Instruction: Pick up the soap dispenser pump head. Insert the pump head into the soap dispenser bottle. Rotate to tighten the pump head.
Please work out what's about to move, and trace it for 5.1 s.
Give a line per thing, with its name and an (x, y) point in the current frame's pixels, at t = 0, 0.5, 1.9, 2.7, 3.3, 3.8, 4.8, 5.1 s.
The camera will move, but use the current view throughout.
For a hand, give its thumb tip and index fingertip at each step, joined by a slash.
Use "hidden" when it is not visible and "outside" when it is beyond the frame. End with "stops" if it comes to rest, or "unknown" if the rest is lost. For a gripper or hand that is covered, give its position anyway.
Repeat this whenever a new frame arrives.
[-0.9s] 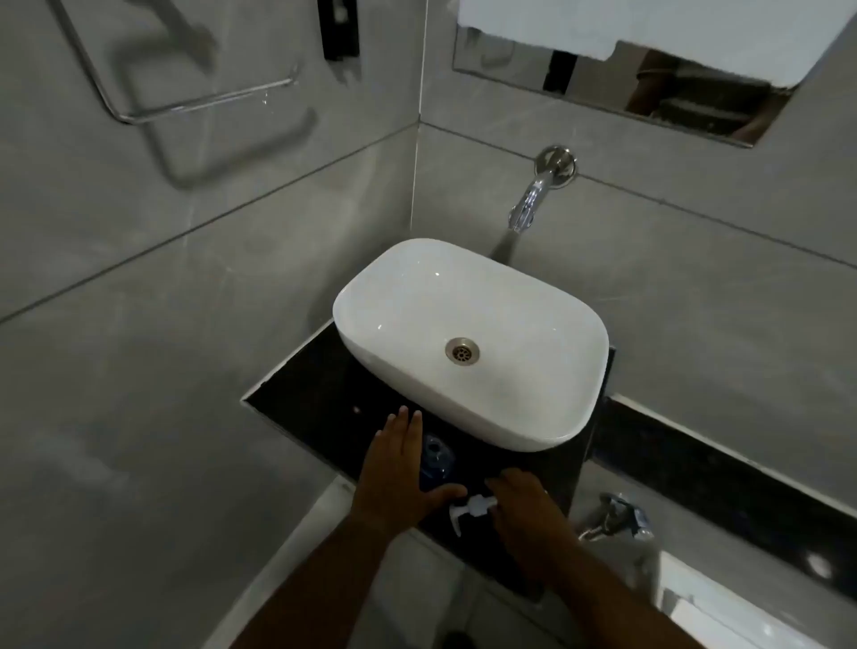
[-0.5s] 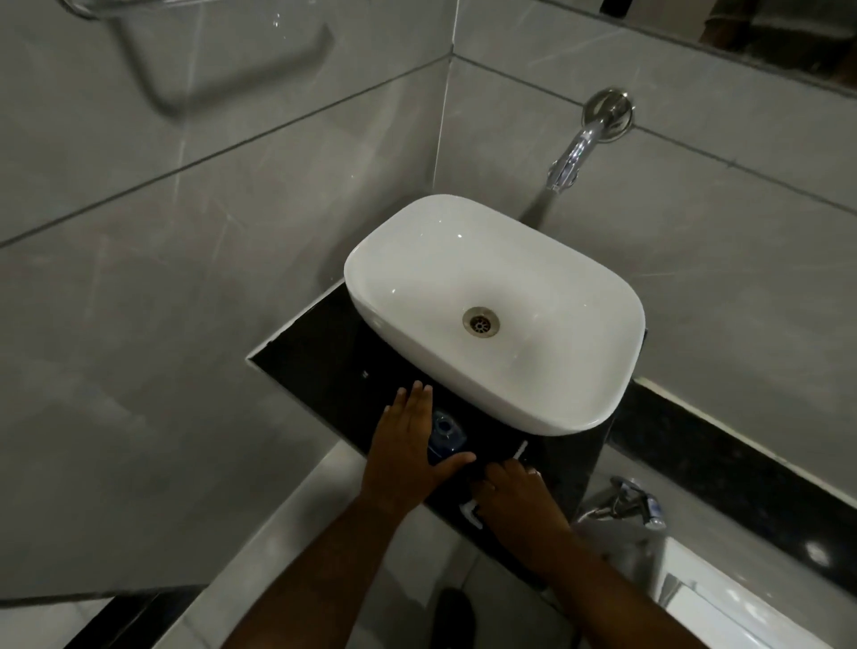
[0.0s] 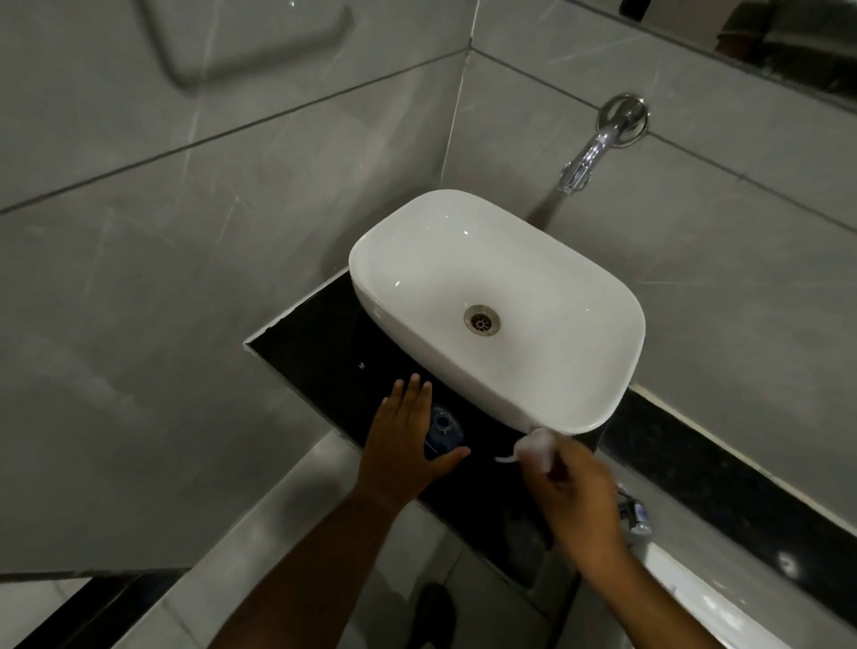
white soap pump head: (536, 448) (499, 383) (444, 418) (444, 406) (443, 416) stops
right hand: (526, 453)/(535, 468) (484, 385)/(489, 384) (443, 420)/(430, 411) (435, 415)/(457, 415) (437, 424)/(439, 410) (438, 412)/(453, 409) (434, 409)/(443, 406) (436, 423)/(438, 403)

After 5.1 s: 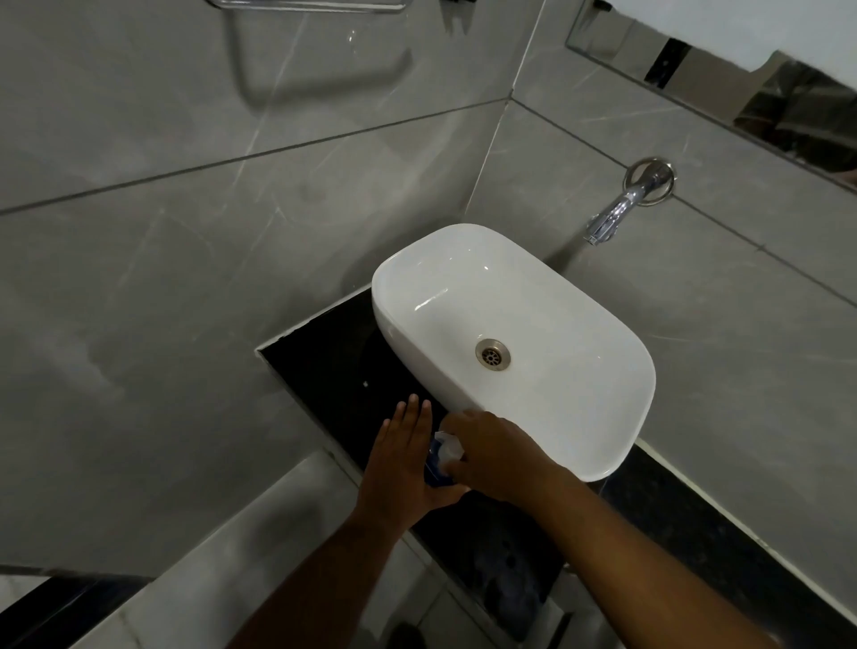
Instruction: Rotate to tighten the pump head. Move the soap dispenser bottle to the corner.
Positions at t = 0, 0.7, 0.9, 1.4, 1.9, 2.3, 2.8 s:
left hand: (469, 487)/(424, 410) (469, 486)/(427, 418) (465, 486)/(428, 416) (468, 482)/(430, 416) (472, 483)/(432, 415) (475, 485)/(429, 409) (445, 489)/(425, 442)
right hand: (444, 456)/(447, 435) (448, 453)/(453, 450) (442, 450)/(451, 449) (445, 458)/(448, 448) (455, 454)/(438, 430) (458, 452)/(434, 433) (449, 473)/(446, 466)

